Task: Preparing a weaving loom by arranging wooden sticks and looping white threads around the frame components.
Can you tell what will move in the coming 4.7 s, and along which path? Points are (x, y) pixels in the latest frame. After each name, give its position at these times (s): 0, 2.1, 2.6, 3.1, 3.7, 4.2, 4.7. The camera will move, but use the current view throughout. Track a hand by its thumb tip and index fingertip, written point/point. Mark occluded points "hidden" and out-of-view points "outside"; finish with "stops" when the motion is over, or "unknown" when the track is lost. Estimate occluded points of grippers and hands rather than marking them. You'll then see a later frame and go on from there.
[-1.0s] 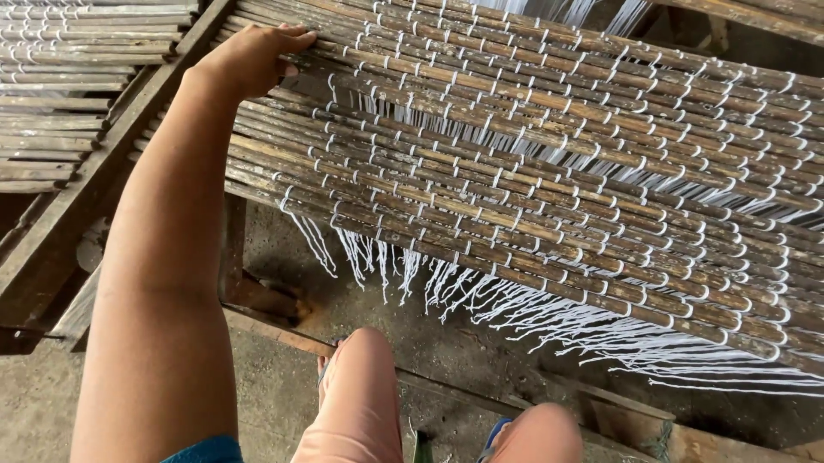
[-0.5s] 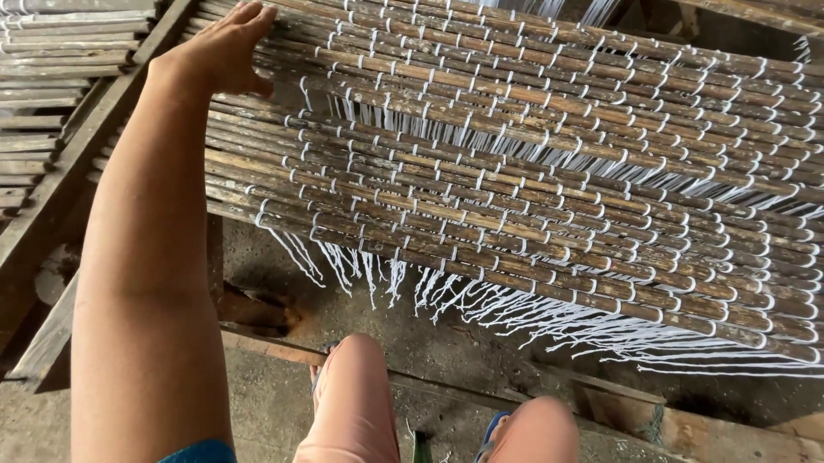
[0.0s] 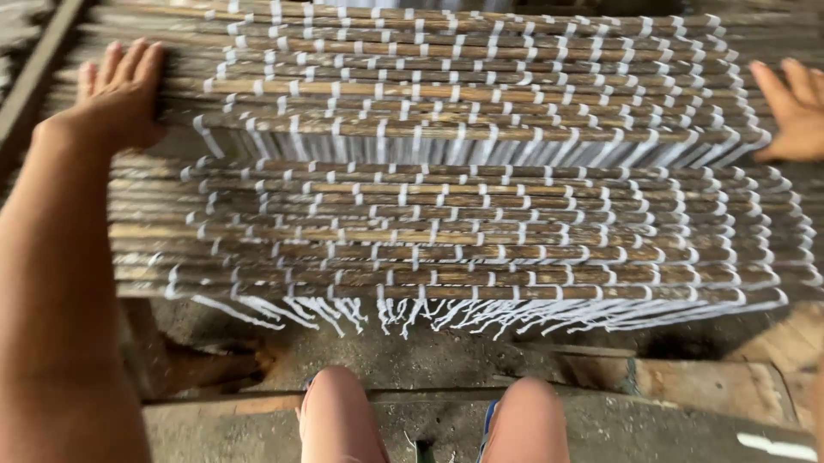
wooden sticks with spaced white loops: (451, 80) (432, 69) (400, 68) stops
wooden sticks with spaced white loops: (457, 234) (441, 171) (395, 194) stops
left hand: (158, 135)/(157, 45) (106, 264)/(91, 153) (174, 317)/(174, 272) (279, 344)/(260, 377) outside outside outside

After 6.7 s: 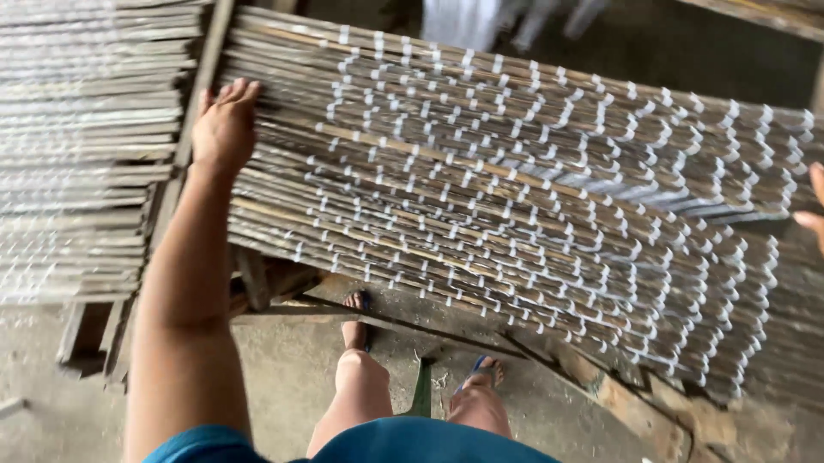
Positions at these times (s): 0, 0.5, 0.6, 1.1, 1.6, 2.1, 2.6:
wooden sticks with spaced white loops: (528, 118) (523, 120) (524, 121) (539, 100) (544, 83) (552, 87) (552, 87)
left hand: (249, 113)/(258, 86) (261, 99)/(265, 87) (264, 91)/(259, 97) (263, 76)/(269, 74) (257, 49)/(262, 49) (213, 150)/(227, 72) (286, 242)/(256, 163)

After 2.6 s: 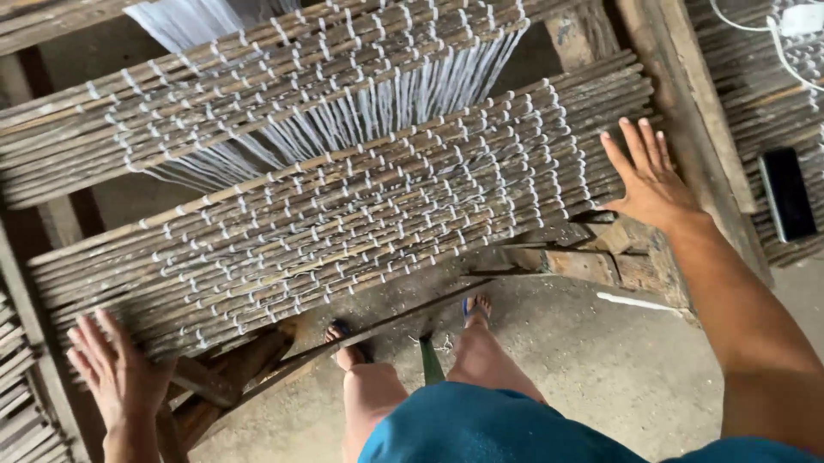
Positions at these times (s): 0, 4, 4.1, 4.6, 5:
wooden sticks with spaced white loops: (360, 216) hidden (374, 348) stops
stick bundle with bunched white threads: (51, 18) (278, 370) (330, 355) (319, 335) (340, 285)
left hand: (183, 353)/(96, 311) outside/(150, 376) (187, 426)/(180, 360) (186, 346)/(189, 323) (178, 350)/(182, 315)

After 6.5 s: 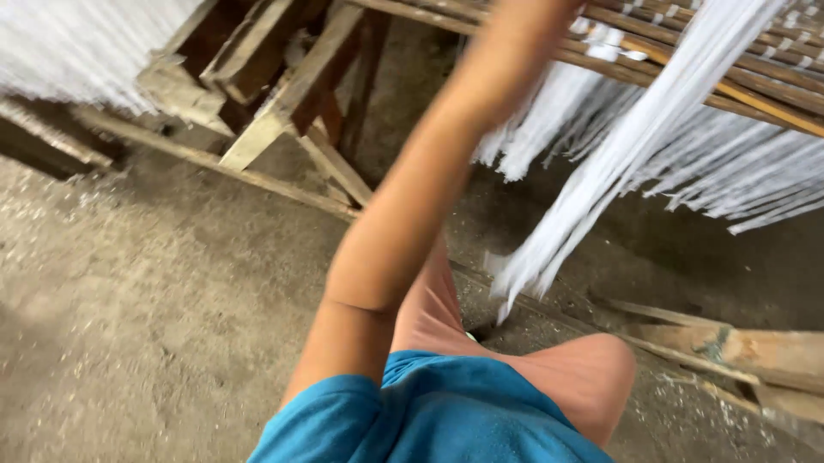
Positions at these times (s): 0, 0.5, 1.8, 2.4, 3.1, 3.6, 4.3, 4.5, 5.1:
single long wooden stick: hidden (544, 146) (558, 197) (549, 192) (540, 187) (545, 184) (668, 237) stops
bunch of white thread loops: hidden (492, 200) (566, 221) (557, 215) (547, 210) (531, 194) (516, 198) (505, 194) (504, 198)
left hand: outside/(595, 22) (506, 135)/(518, 155) (562, 237)/(562, 240) (556, 227)/(556, 229) (550, 225)/(548, 227) (526, 201)/(531, 208) (520, 209)/(514, 215) (508, 206)/(498, 217) (510, 213)/(503, 218)

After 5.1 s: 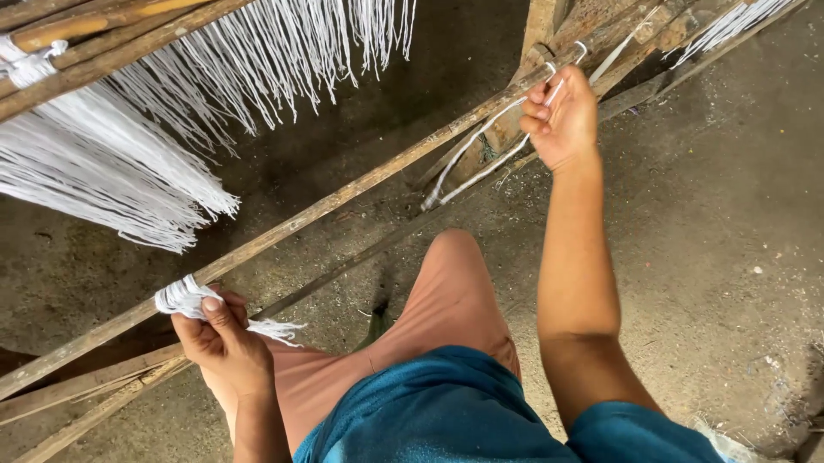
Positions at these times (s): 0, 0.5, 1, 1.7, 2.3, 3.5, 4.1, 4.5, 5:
bunch of white thread loops: (188, 300) (217, 273) (208, 281) (209, 282) (201, 287) (193, 293) (193, 296) (191, 296) (209, 284)
left hand: (210, 305)/(216, 309) (232, 285)/(231, 284) (222, 297)/(227, 292) (226, 295)/(225, 292) (220, 297)/(224, 293) (220, 286)/(223, 285) (222, 287)/(226, 289) (223, 292)/(225, 291) (232, 282)/(231, 282)
right hand: (553, 80)/(554, 88) (400, 216)/(407, 225) (236, 265)/(237, 261) (238, 273)/(238, 261) (251, 253)/(244, 251) (483, 115)/(472, 129) (497, 110)/(498, 121) (508, 102)/(507, 118) (418, 201)/(417, 213)

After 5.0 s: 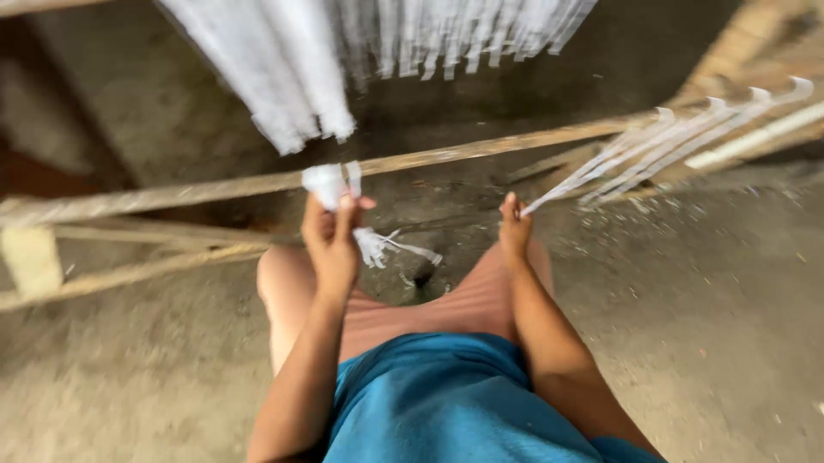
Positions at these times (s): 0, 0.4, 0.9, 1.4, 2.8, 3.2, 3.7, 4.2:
bunch of white thread loops: (331, 186) (328, 188) (323, 189) (314, 191) (324, 189) stops
left hand: (350, 193)/(349, 193) (338, 203)/(347, 201) (339, 202)/(344, 191) (337, 206)/(338, 196) (324, 210)/(333, 201) (314, 210)/(326, 201) (313, 203)/(322, 198) (317, 198)/(327, 195)
right hand: (511, 194)/(503, 206) (376, 201)/(373, 178) (376, 172)/(372, 168) (440, 166)/(420, 166) (415, 275)/(420, 283) (338, 192)/(337, 181) (379, 190)/(371, 181) (386, 236)/(378, 246)

